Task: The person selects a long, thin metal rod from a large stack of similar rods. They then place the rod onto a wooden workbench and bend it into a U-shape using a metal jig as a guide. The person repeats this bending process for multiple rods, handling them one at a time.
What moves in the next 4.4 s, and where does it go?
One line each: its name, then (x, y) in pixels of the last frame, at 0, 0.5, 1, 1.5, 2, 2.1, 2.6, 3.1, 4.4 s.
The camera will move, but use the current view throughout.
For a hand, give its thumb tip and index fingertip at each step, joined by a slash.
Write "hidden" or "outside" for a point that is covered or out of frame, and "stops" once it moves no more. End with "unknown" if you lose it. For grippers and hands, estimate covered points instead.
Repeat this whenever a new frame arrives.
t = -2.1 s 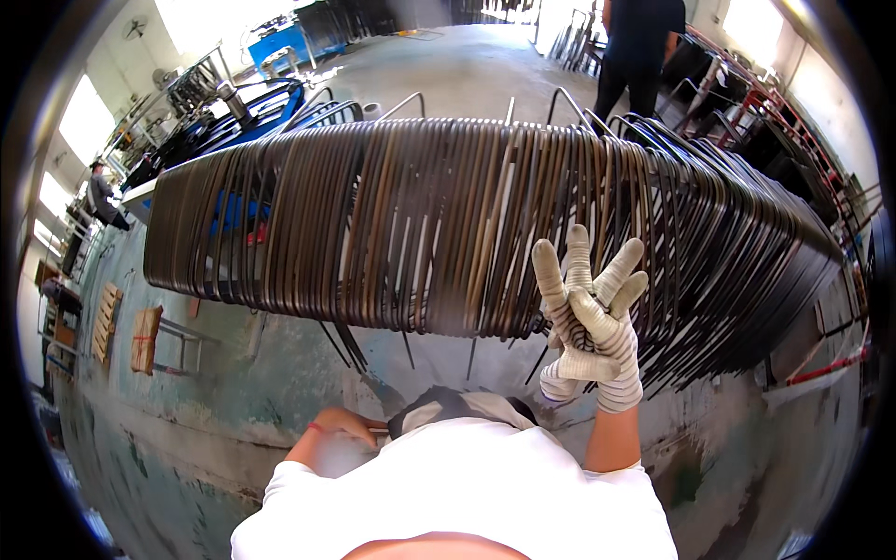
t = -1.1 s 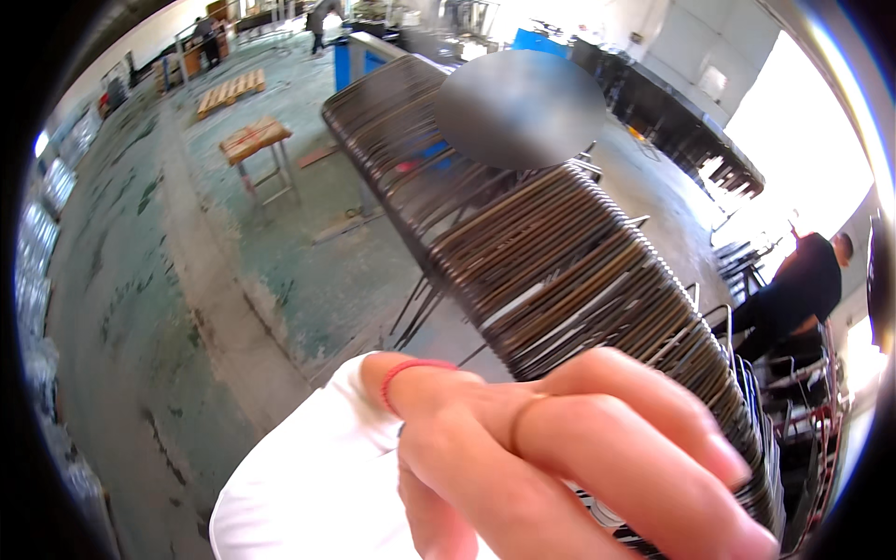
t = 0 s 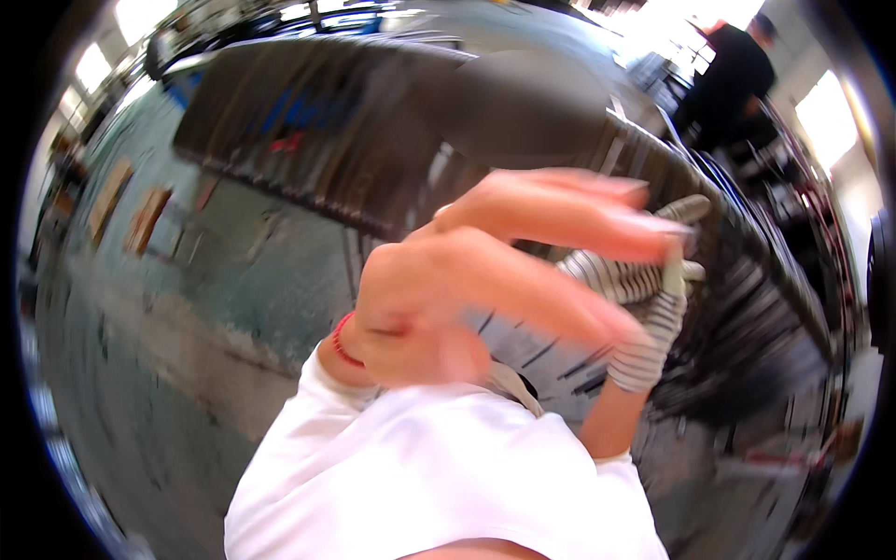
left hand: (522, 381)/(609, 331) (537, 255)/(559, 268) (582, 276)/(614, 293) (631, 415)/(632, 420) (661, 489)/(656, 492) (661, 503)/(659, 506) outside (678, 557)/outside (777, 440)/(774, 442)
right hand: (682, 246)/(659, 227) (660, 284)/(679, 259) (681, 349)/(675, 322) (644, 440)/(645, 438) (648, 484)/(648, 485) (649, 497)/(645, 498) (633, 544)/(634, 542) (653, 543)/(653, 543) (749, 480)/(746, 476)

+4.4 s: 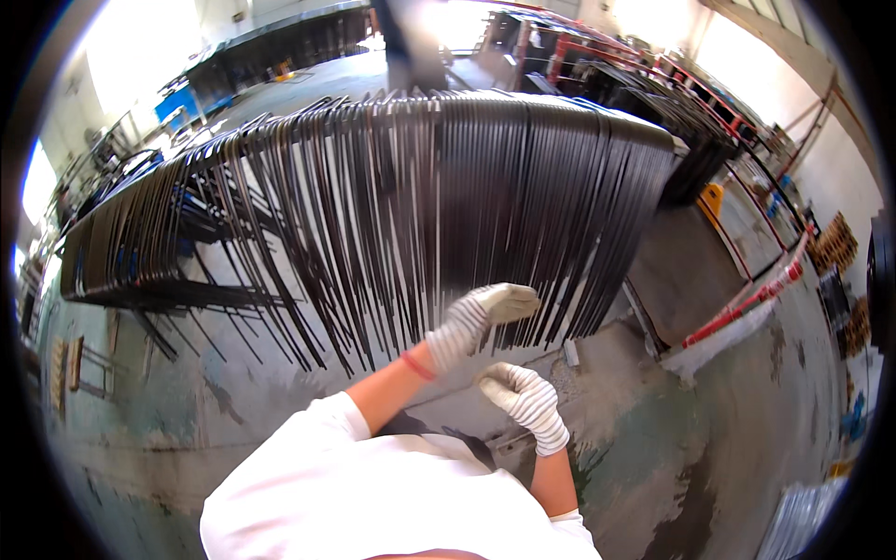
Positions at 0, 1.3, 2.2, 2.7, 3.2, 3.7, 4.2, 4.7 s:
left hand: (509, 285)/(532, 293) (379, 84)/(359, 70) (367, 90)/(356, 99) (365, 93)/(356, 100) (368, 96)/(359, 99) (382, 88)/(373, 101) stops
right hand: (484, 383)/(481, 378) (389, 88)/(406, 69) (390, 95)/(401, 106) (382, 94)/(399, 105) (377, 95)/(394, 95) (399, 97)/(413, 85) (396, 94)/(408, 96) (396, 94)/(410, 97)

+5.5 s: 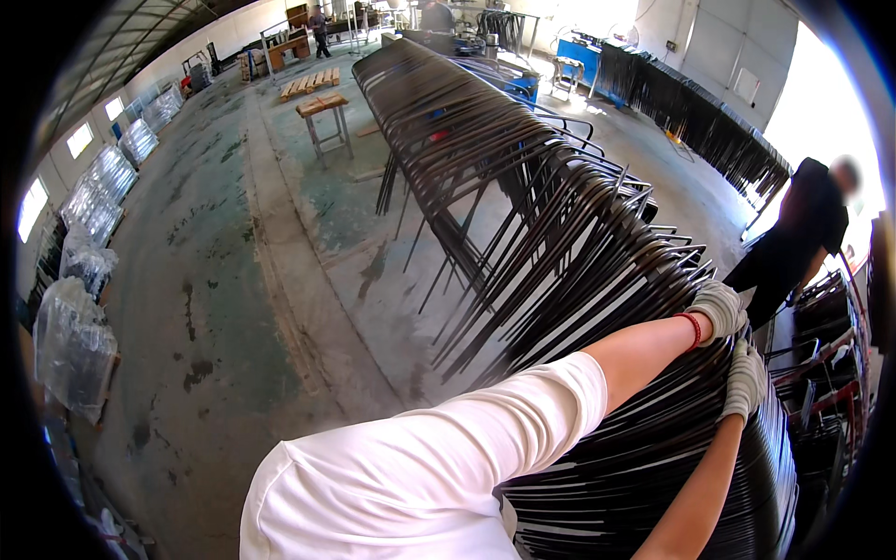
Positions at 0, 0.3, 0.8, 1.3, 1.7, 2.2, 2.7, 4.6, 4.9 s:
left hand: (742, 313)/(725, 308) (741, 313)/(726, 309) (740, 314)/(725, 308) (733, 312)/(729, 298) (744, 305)/(735, 281) (731, 301)/(723, 279) (727, 300)/(713, 288) (724, 299)/(714, 288) (735, 312)/(720, 306)
right hand: (743, 338)/(745, 348) (743, 338)/(745, 347) (744, 337)/(745, 346) (744, 337)/(747, 344) (741, 336)/(741, 347) (739, 326)/(756, 332) (737, 326)/(731, 345) (741, 331)/(741, 339) (743, 338)/(744, 347)

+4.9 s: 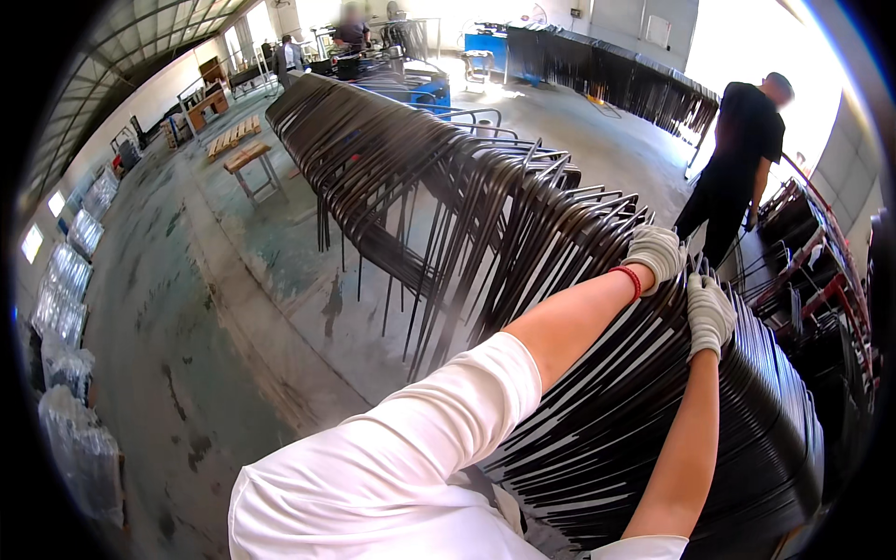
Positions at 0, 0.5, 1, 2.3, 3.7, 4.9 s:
left hand: (683, 249)/(667, 248) (684, 246)/(668, 246) (684, 246)/(671, 216) (683, 249)/(667, 235) (696, 255)/(677, 250) (596, 543)/(600, 538)
right hand: (698, 272)/(704, 280) (698, 273)/(712, 271) (697, 274)/(715, 269) (698, 275)/(699, 291) (751, 318)/(747, 304) unknown

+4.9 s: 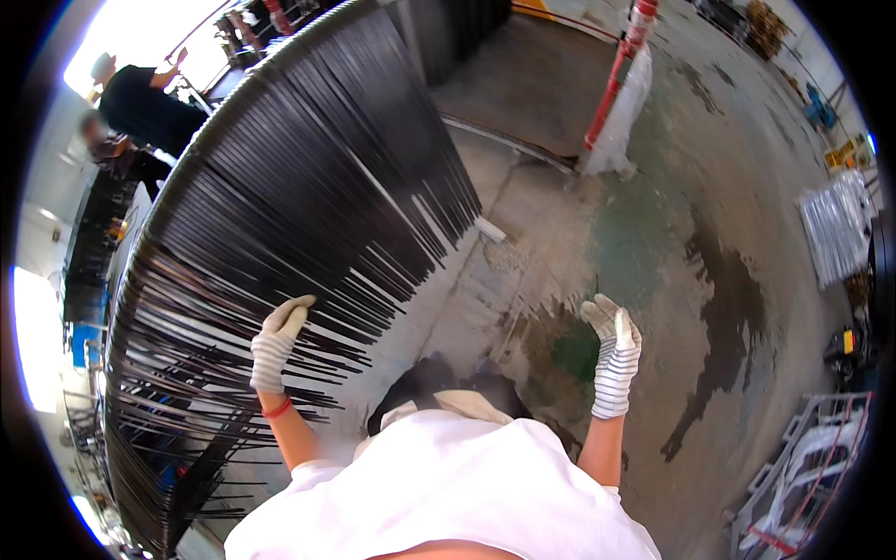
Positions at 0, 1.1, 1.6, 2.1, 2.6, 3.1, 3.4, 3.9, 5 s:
left hand: (297, 309)/(304, 301) (447, 105)/(446, 101) (486, 59)/(483, 59) (478, 15)/(476, 17) outside outside outside outside outside
right hand: (620, 310)/(601, 300) (574, 87)/(566, 96) (514, 42)/(509, 45) (521, 27)/(517, 26) outside/(455, 0) outside outside/(429, 1) outside outside

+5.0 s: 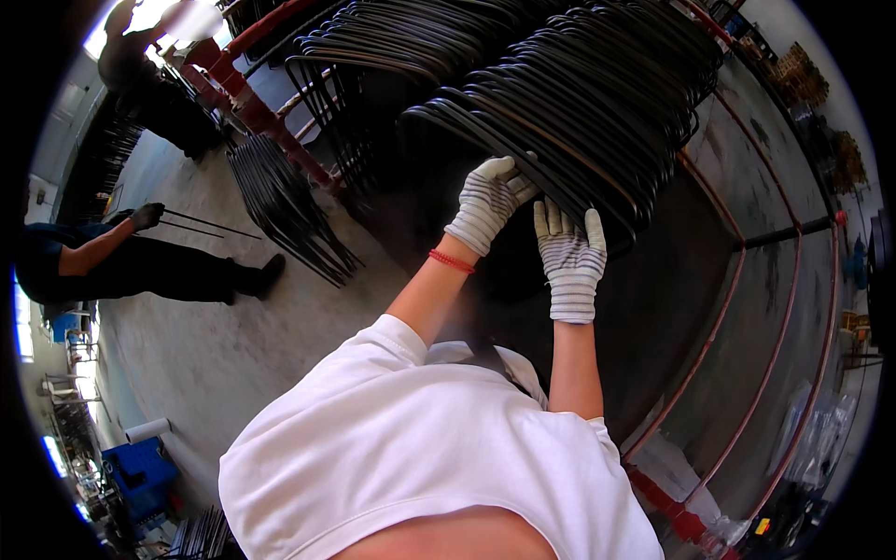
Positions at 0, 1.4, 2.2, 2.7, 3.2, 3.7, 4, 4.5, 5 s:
bundle of black U-shaped metal rods: (501, 151) (488, 162) (495, 170) (486, 176) (490, 186) (505, 200) (571, 250) (664, 352) (702, 408)
left hand: (503, 157)/(520, 151) (511, 159)/(515, 164) (499, 161)/(509, 168) (499, 161)/(506, 167) (452, 134)/(466, 135) (388, 127)/(432, 115) (429, 155)/(489, 145) (631, 261)/(661, 268) (706, 349)/(719, 356)
right hand: (593, 210)/(574, 196) (580, 223)/(587, 197) (580, 204)/(578, 193) (588, 203)/(594, 185) (540, 235)/(550, 221) (575, 266)/(575, 248) (636, 319)/(636, 290) (682, 414)/(691, 389) (701, 440)/(723, 437)

